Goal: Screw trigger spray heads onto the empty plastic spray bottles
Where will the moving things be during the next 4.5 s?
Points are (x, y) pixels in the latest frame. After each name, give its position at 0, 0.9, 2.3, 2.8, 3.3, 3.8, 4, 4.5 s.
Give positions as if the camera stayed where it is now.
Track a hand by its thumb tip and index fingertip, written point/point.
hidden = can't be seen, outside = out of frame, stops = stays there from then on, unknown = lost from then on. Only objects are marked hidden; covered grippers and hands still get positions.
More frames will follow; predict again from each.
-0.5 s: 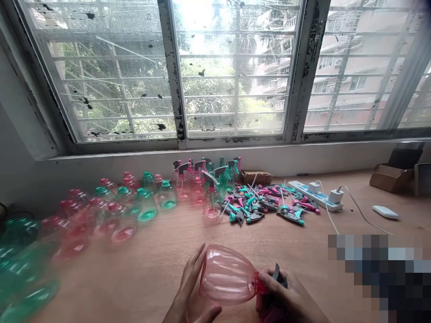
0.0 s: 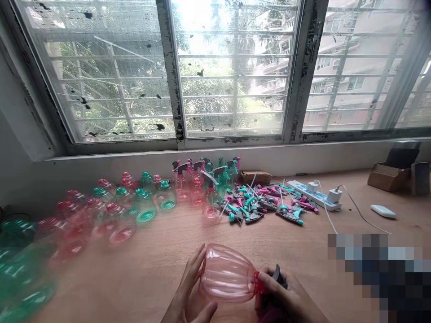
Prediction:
pink spray bottle with pink and grey trigger head: (230, 275) (225, 277) (224, 279) (192, 201) (185, 203) (192, 205) stops
left hand: (210, 296)/(205, 252) (212, 304)/(198, 246) (218, 306)/(198, 253) (215, 305)/(202, 253) (220, 318)/(211, 258) (221, 321)/(215, 262) (205, 276)/(208, 252) (196, 176)/(196, 173)
right hand: (258, 272)/(258, 292) (261, 271)/(253, 282) (274, 258)/(263, 259) (211, 187)/(210, 178) (179, 184)/(179, 178) (187, 184)/(186, 178) (190, 185)/(189, 179) (195, 190)/(192, 183)

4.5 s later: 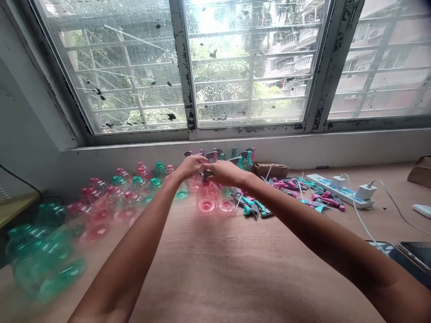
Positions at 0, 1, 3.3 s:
pink spray bottle with pink and grey trigger head: (206, 196) (208, 192) (204, 184)
left hand: (209, 166)/(209, 163) (194, 172)/(194, 168) unknown
right hand: (208, 180)/(205, 173) (203, 179)/(204, 172) (278, 264)/(270, 237)

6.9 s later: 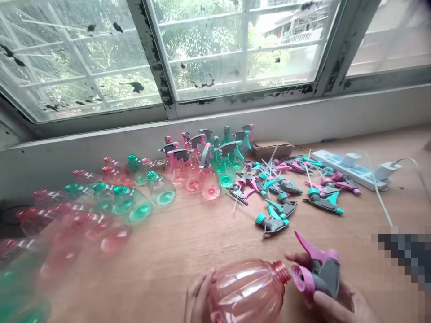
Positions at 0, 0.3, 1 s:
clear pink ribbed bottle: hidden (256, 302) (247, 322)
pink and grey trigger spray head: hidden (314, 280) (327, 320)

